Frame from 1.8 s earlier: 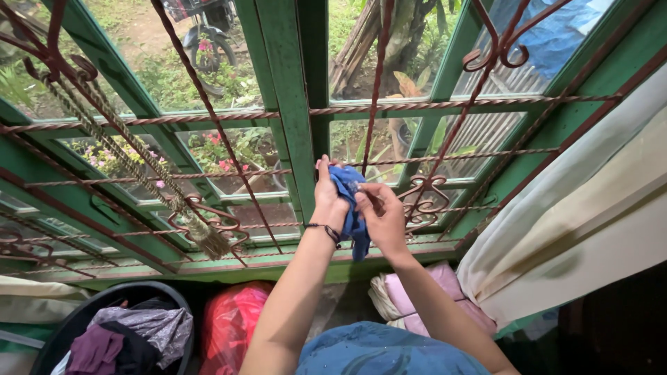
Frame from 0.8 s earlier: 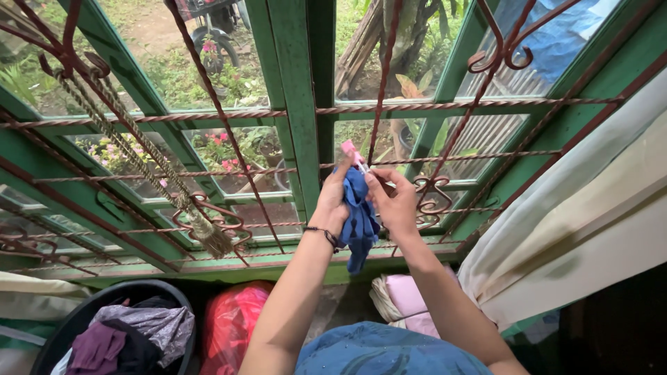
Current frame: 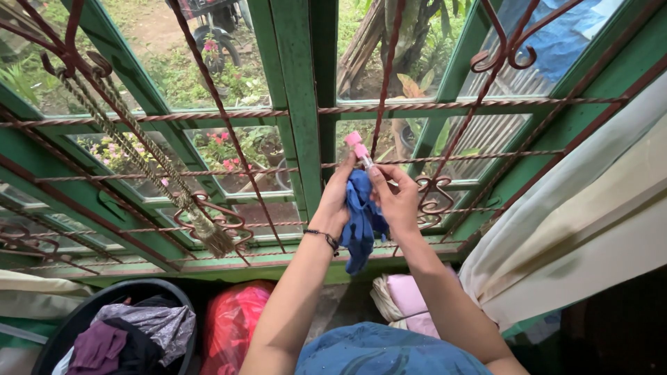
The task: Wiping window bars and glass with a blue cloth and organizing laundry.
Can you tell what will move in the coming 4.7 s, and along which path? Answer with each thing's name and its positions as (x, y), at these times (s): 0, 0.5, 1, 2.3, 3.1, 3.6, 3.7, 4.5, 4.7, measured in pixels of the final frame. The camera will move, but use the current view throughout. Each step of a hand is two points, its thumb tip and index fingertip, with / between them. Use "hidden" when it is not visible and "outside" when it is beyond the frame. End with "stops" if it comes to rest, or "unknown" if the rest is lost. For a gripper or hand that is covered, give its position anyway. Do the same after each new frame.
blue cloth: (360, 217) (357, 217) (356, 219) (358, 226) (294, 244) outside outside (288, 217) (356, 202)
small tube with pink cap: (361, 152) (364, 158) (364, 158) (367, 168) (281, 182) (141, 297) hidden hidden hidden
left hand: (353, 154)/(364, 160) (358, 157)/(376, 154) (360, 157)/(372, 155) (358, 168)/(367, 173) (253, 195)/(262, 180) outside/(84, 371) outside (228, 170)/(240, 162) (335, 156)/(330, 144)
right hand: (374, 171)/(371, 170) (374, 174)/(371, 171) (375, 173)/(371, 172) (377, 177)/(369, 181) (296, 185)/(288, 190) (141, 282)/(149, 296) (135, 289)/(142, 298) (301, 175)/(264, 190) (375, 171)/(360, 166)

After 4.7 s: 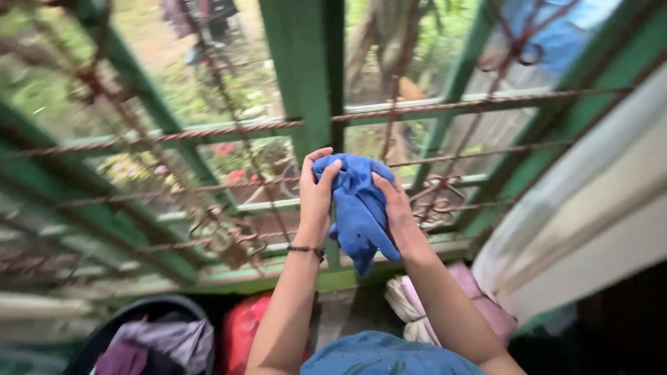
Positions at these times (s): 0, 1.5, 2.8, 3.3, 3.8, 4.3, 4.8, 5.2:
blue cloth: (359, 206) (415, 65) (393, 23) (413, 49) (435, 50) (468, 150) (416, 149) (403, 119)
left hand: (336, 162)/(331, 152) (363, 94)/(356, 66) (356, 83)/(353, 54) (357, 81)/(348, 48) (354, 79)/(346, 47) (351, 93)/(344, 64) (346, 133)/(338, 106) (354, 141)/(329, 105)
right hand: (376, 175)/(360, 171) (406, 4)/outside (375, 31)/(373, 7) (384, 54)/(377, 39) (400, 47)/(410, 34) (471, 165)/(496, 127) (416, 146)/(425, 117) (390, 105)/(396, 87)

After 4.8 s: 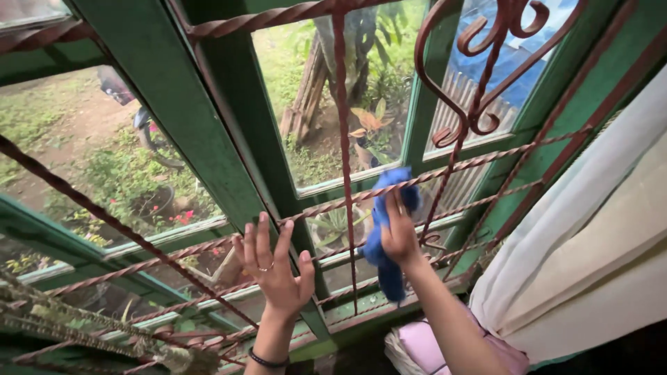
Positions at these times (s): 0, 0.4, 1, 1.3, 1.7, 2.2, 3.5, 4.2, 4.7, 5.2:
blue cloth: (388, 224) (368, 197) (378, 172) (366, 191) (386, 170) (382, 204) (374, 213) (451, 229) (556, 259) (552, 224)
left hand: (303, 251)/(288, 223) (316, 245)/(278, 212) (327, 247)/(298, 211) (331, 251)/(300, 212) (332, 252)/(304, 212) (332, 252)/(302, 211) (338, 253)/(307, 211) (404, 250)/(389, 204) (520, 263)/(521, 206) (554, 207)/(555, 145)
right hand: (388, 220)/(391, 188) (350, 183)/(353, 164) (362, 149)/(373, 121) (347, 185)/(341, 161) (370, 150)/(390, 124) (372, 192)/(371, 181) (375, 202)/(372, 175) (492, 240)/(472, 213) (563, 276)/(629, 239) (618, 187)/(652, 162)

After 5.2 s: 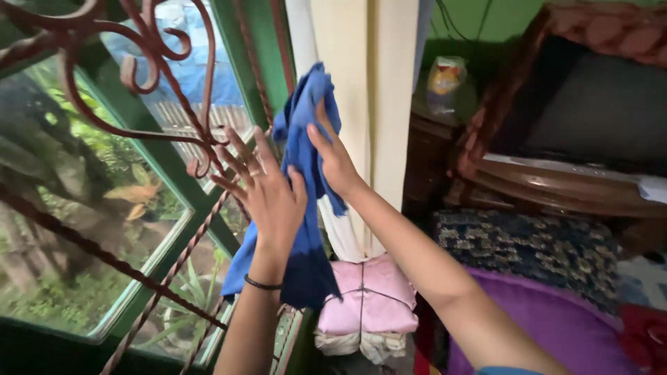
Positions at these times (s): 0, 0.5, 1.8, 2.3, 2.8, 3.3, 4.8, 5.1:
blue cloth: (304, 177) (318, 181) (422, 166) (404, 175) (392, 101) (255, 166) (207, 112) (184, 128)
cream and white curtain: (365, 99) (365, 99) (371, 40) (313, 58) (333, 78) stops
left hand: (291, 168)/(252, 130) (338, 169)/(299, 129) (443, 52)/outside outside (317, 65)/(316, 7) (184, 150)/(143, 96) (169, 196)/(99, 175) (161, 195)/(83, 178)
right hand: (310, 129)/(315, 101) (328, 164)/(328, 122) (395, 124)/(424, 75) (391, 121)/(413, 78) (341, 85)/(364, 39) (241, 104)/(242, 80) (120, 73)/(108, 50) (103, 112)/(91, 88)

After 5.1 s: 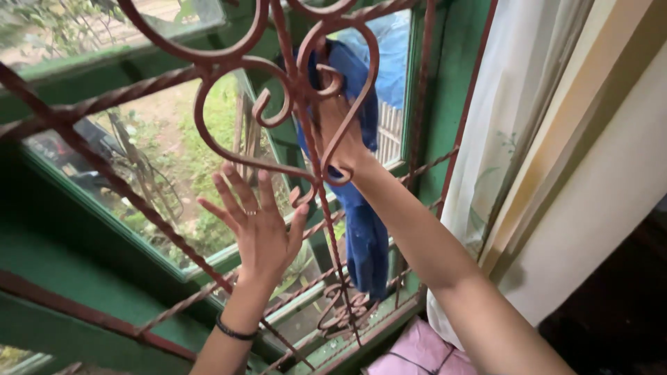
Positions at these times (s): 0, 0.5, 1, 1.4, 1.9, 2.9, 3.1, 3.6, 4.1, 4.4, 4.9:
blue cloth: (354, 146) (363, 109) (372, 133) (381, 189) (395, 295) (364, 305) (367, 302) (358, 285) (384, 254) (434, 168) (361, 163)
left hand: (306, 205)/(260, 171) (311, 211)/(260, 170) (304, 208)/(250, 171) (311, 231)/(256, 197) (357, 295)/(349, 268) (359, 280)/(333, 268) (333, 269)/(326, 268) (359, 265)/(334, 241) (370, 234)/(357, 212) (375, 243)/(365, 210) (307, 249)/(297, 228)
right hand: (301, 111)/(303, 87) (336, 79)/(339, 61) (330, 96)/(337, 72) (416, 155)/(396, 136) (444, 283)/(399, 241) (378, 242)/(344, 247) (381, 242)/(356, 250) (369, 232)/(352, 235) (420, 227)/(393, 206) (461, 161)/(462, 133) (360, 163)/(362, 138)

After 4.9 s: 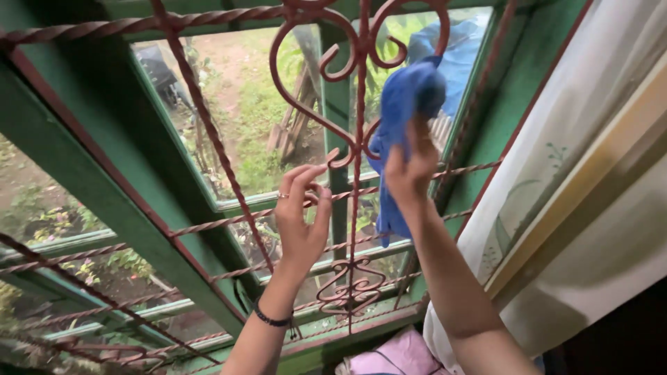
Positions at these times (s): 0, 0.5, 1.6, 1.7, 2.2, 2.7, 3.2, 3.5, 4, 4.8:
blue cloth: (401, 130) (402, 140) (397, 161) (398, 174) (404, 181) (404, 212) (464, 239) (384, 249) (402, 200) (398, 192)
left hand: (326, 190)/(323, 167) (316, 188)/(300, 161) (318, 188)/(312, 170) (316, 189)/(312, 172) (329, 189)/(301, 152) (336, 192)/(301, 154) (329, 195)/(295, 157) (331, 197)/(297, 157) (339, 201)/(307, 162) (338, 199)/(314, 162)
right hand: (400, 130)/(410, 106) (375, 73)/(387, 54) (375, 112)/(372, 87) (375, 145)/(361, 139) (383, 150)/(373, 140) (367, 171)/(365, 171) (446, 239)/(450, 222) (388, 230)/(384, 218) (392, 173)/(398, 160) (384, 187)/(398, 182)

